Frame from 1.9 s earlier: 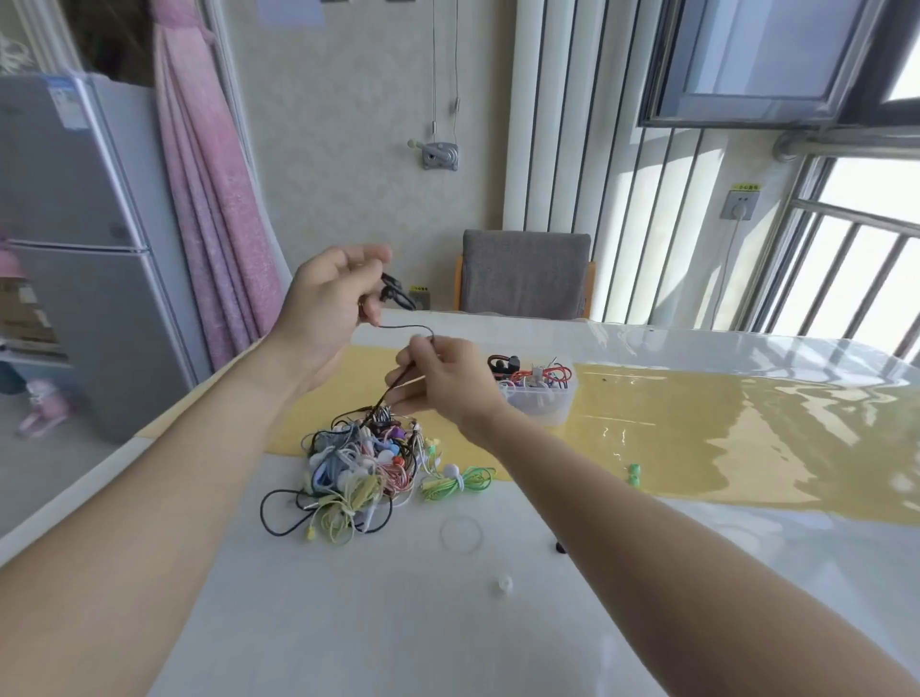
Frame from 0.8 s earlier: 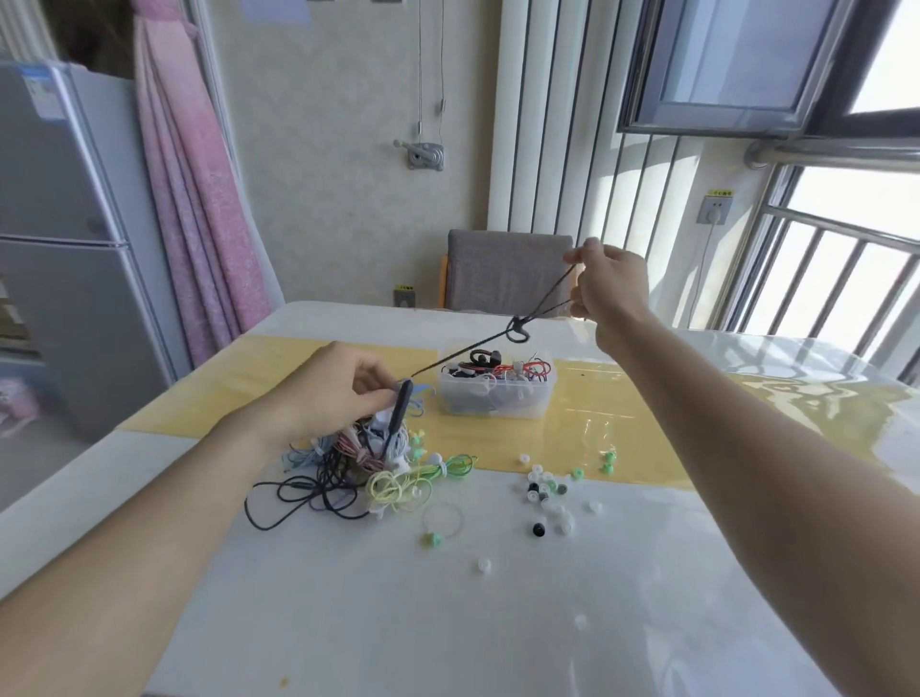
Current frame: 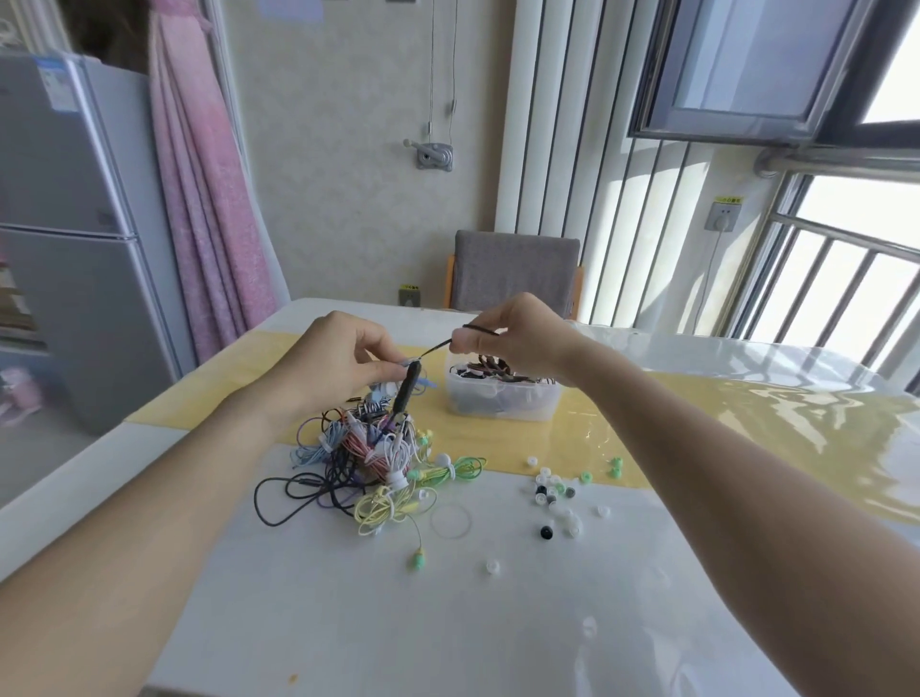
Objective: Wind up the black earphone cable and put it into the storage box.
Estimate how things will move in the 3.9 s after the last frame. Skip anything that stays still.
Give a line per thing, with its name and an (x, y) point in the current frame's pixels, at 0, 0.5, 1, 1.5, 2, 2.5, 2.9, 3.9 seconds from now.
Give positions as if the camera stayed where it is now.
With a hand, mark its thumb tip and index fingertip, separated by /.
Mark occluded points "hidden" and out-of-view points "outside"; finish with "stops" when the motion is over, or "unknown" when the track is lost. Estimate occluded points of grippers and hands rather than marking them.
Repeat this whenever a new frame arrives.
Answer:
black earphone cable with ear hooks: (424, 359) (418, 361) (419, 366) (389, 447) (373, 472) (380, 370) (447, 240) (518, 390)
light blue earphone bundle: (398, 388) (417, 378) (393, 356) (390, 358) (314, 408) (311, 425) stops
left hand: (406, 376)/(404, 367) (413, 330)/(416, 331) (383, 305)/(388, 313) (383, 309)/(394, 315) (315, 343)/(319, 349) (366, 324)/(363, 352) (450, 322)/(459, 346) (517, 368)/(529, 374)
right hand: (455, 334)/(459, 344) (434, 312)/(432, 337) (410, 355)/(457, 304) (391, 385)/(402, 364) (379, 465)/(387, 433) (394, 357)/(395, 365) (509, 161)/(484, 181) (588, 408)/(585, 396)

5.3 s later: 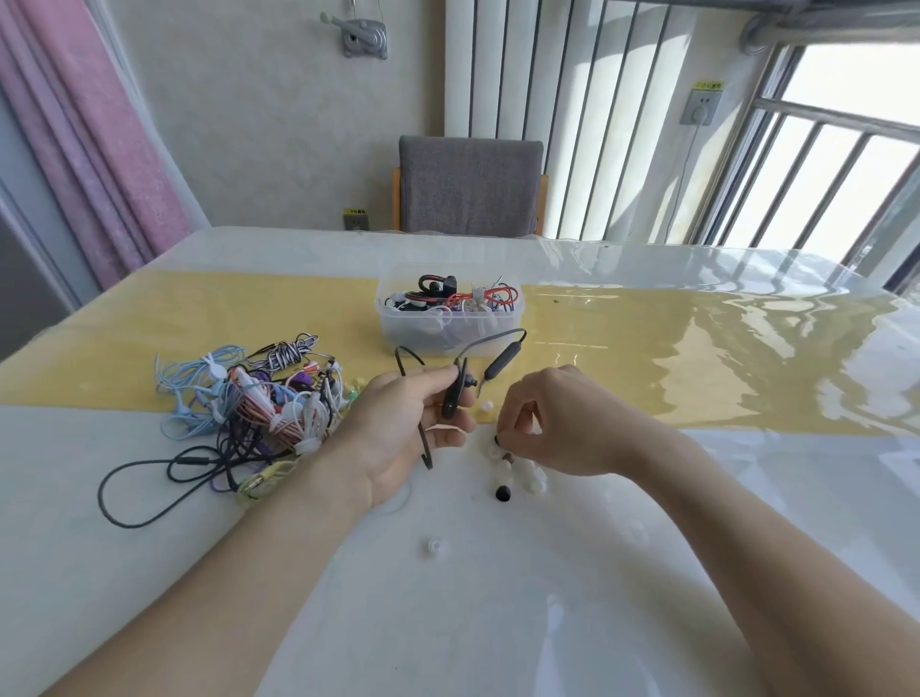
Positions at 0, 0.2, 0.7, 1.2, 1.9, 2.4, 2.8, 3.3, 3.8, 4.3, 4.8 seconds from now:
black earphone cable with ear hooks: (453, 382) (451, 382) (473, 375) stops
small black ear tip: (499, 440) (506, 412) (509, 385) (502, 392) (505, 390) (506, 395) (514, 384) stops
left hand: (455, 369)/(478, 380) (461, 362)/(475, 376) (478, 373)/(503, 368) (491, 366)/(506, 395) (488, 370)/(512, 390) (493, 372)/(514, 414) (498, 367)/(503, 416) (491, 367)/(507, 408) (492, 364)/(511, 395) (494, 371)/(510, 412) (498, 367)/(498, 426)
right hand: (507, 432)/(506, 443) (518, 411)/(515, 418) (519, 397)/(511, 383) (513, 404)/(502, 388) (515, 402)/(503, 385) (515, 405)/(502, 387) (520, 394)/(511, 379) (512, 395)/(507, 387) (520, 392)/(498, 377) (514, 391)/(504, 386) (519, 390)/(505, 385)

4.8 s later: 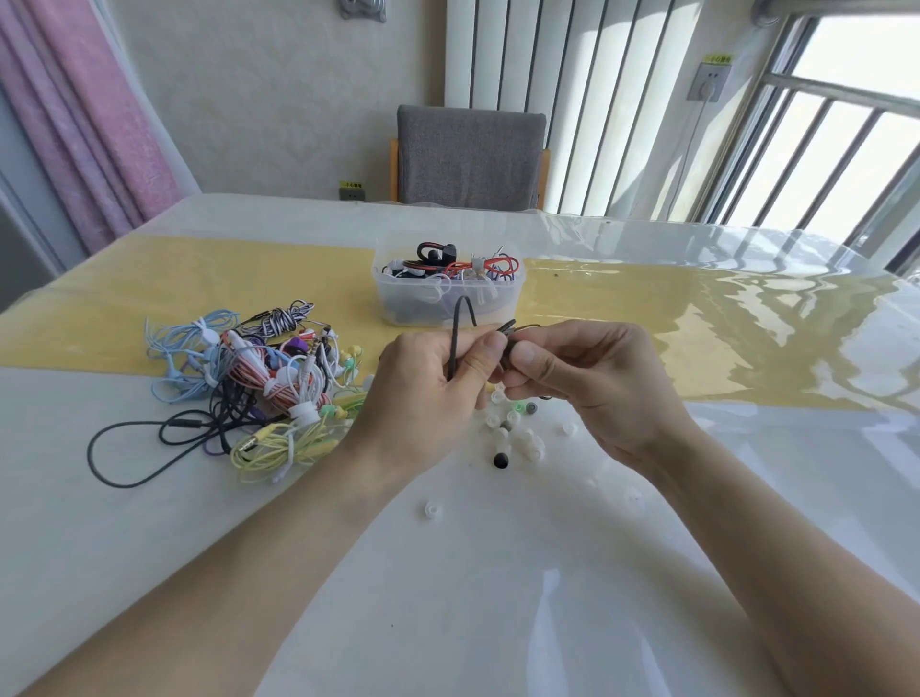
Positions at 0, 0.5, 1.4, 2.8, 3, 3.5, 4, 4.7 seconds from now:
left hand: (499, 330)/(498, 390) (493, 331)/(498, 385) (490, 336)/(504, 373) (487, 339)/(496, 343) (487, 340)/(496, 352) (494, 346)/(501, 354) (507, 361)/(506, 368) (500, 358)/(503, 374)
right hand: (521, 353)/(506, 349) (523, 355)/(506, 338) (526, 344)/(509, 339) (518, 355)/(502, 348) (513, 359)/(501, 343) (514, 364)/(503, 356) (515, 371)/(510, 370) (506, 363)/(501, 351)

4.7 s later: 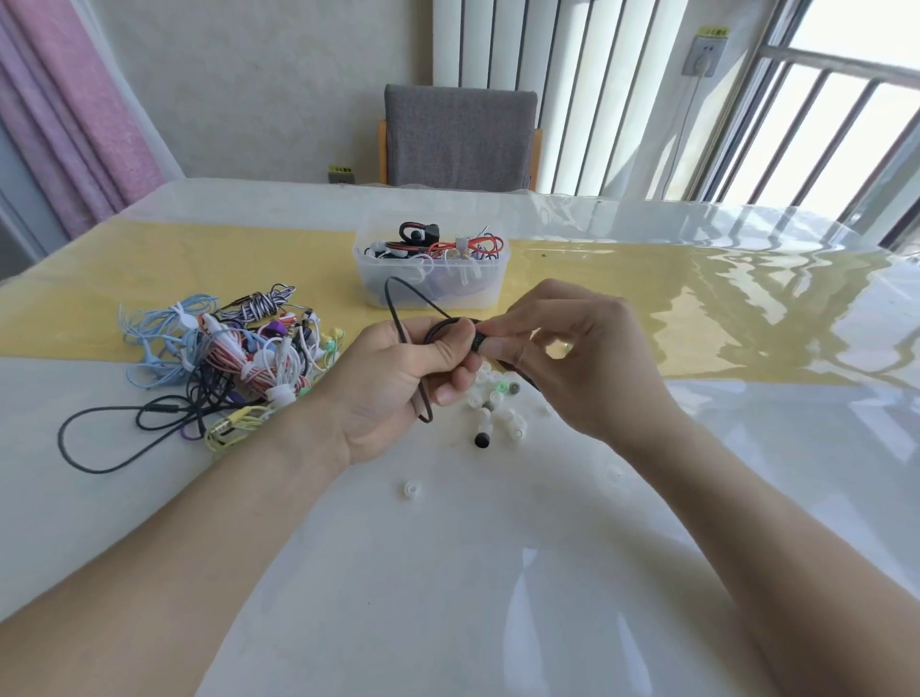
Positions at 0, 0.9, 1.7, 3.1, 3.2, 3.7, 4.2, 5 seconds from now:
black earphone cable with ear hooks: (438, 331) (388, 314) (372, 309) (422, 373) (425, 373) (456, 367) stops
small black ear tip: (482, 440) (482, 440) (482, 440) (475, 437) (479, 389) (487, 318) (485, 321) (491, 336)
left hand: (476, 336)/(481, 353) (357, 258)/(384, 273) (324, 250)/(352, 287) (440, 304)/(455, 315) (445, 306)/(461, 318) (474, 304)/(484, 298) (470, 303)/(481, 303) (481, 324)/(486, 323)
right hand: (483, 341)/(478, 329) (461, 329)/(444, 277) (386, 309)/(385, 292) (475, 421)/(466, 431) (487, 378)/(483, 389) (501, 321)/(489, 325) (497, 328)/(488, 317) (500, 342)/(484, 321)

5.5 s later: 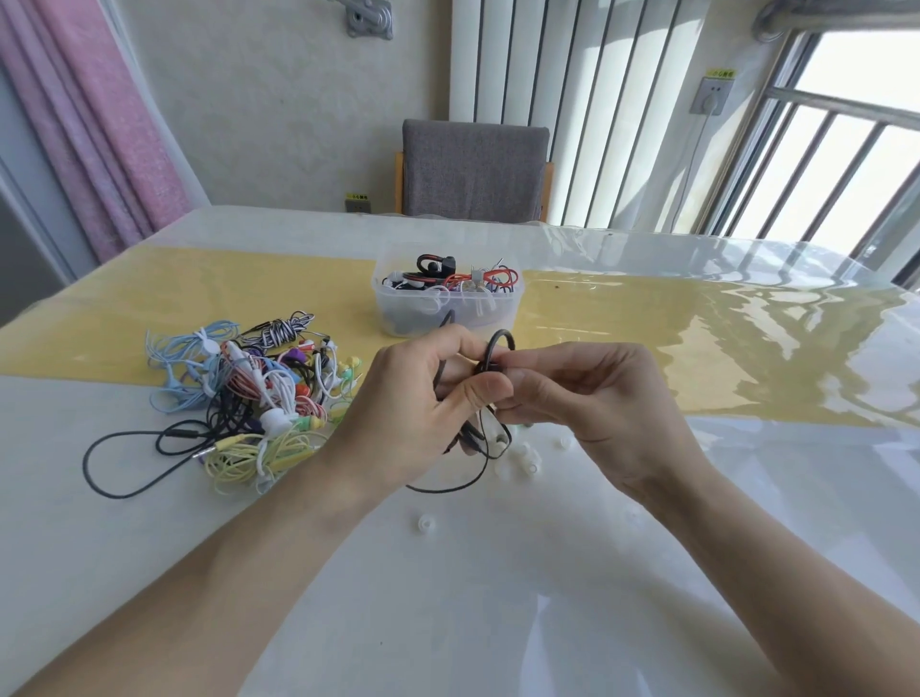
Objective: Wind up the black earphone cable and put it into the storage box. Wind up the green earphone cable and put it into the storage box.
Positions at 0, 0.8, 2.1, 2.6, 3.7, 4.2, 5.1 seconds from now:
black earphone cable with ear hooks: (471, 407) (473, 409) (439, 325) (413, 219) (428, 265) (414, 254) (399, 272)
left hand: (511, 375)/(510, 366) (491, 367)/(518, 355) (439, 246)/(454, 258) (450, 103)/(439, 153) (430, 225)/(417, 239) (409, 242)/(394, 240) (381, 240)/(367, 260)
right hand: (510, 380)/(502, 363) (514, 380)/(501, 362) (442, 379)/(498, 254) (483, 213)/(459, 254) (422, 268)/(440, 218) (442, 248)/(431, 255) (421, 283)/(390, 282)

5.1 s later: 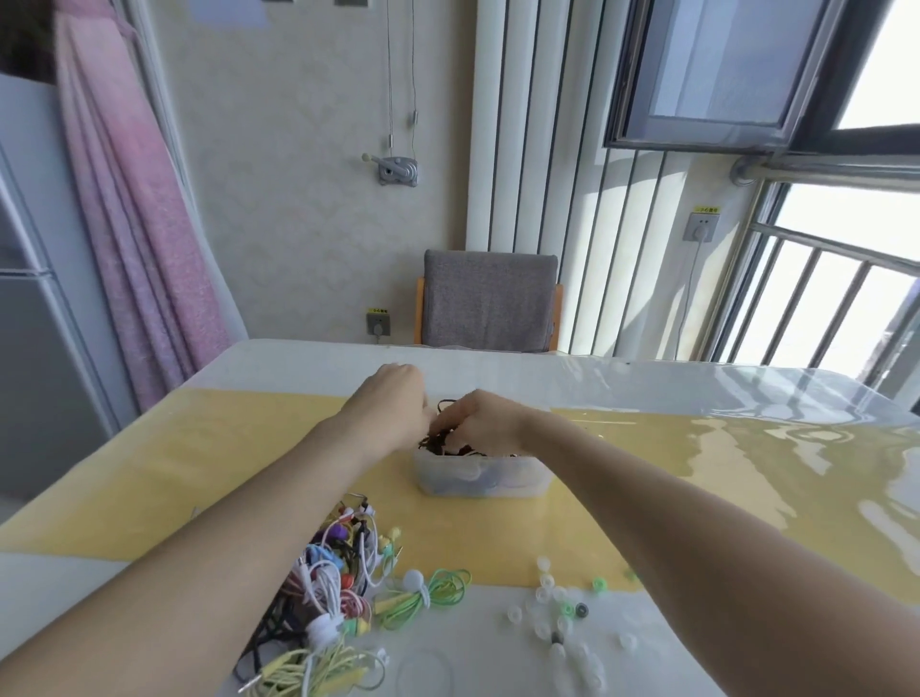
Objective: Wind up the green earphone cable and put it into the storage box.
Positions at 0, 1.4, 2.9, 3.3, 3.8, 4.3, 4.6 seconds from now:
black earphone cable with ear hooks: (438, 434) (469, 438) (456, 446) stops
green earphone bundle: (423, 593) (423, 593) (533, 527) (511, 571) (533, 613) (515, 624) (507, 625)
left hand: (423, 404)/(408, 424) (430, 421)/(445, 425) (503, 481)/(549, 500) (486, 507)/(515, 499) (599, 570)/(569, 528) (542, 553)/(553, 536) (528, 554)/(542, 558)
right hand: (459, 441)/(428, 439) (484, 411)/(489, 429) (541, 552)/(548, 536) (544, 582)/(539, 575) (568, 546)/(571, 546) (579, 554)/(567, 540) (601, 584)/(588, 569)

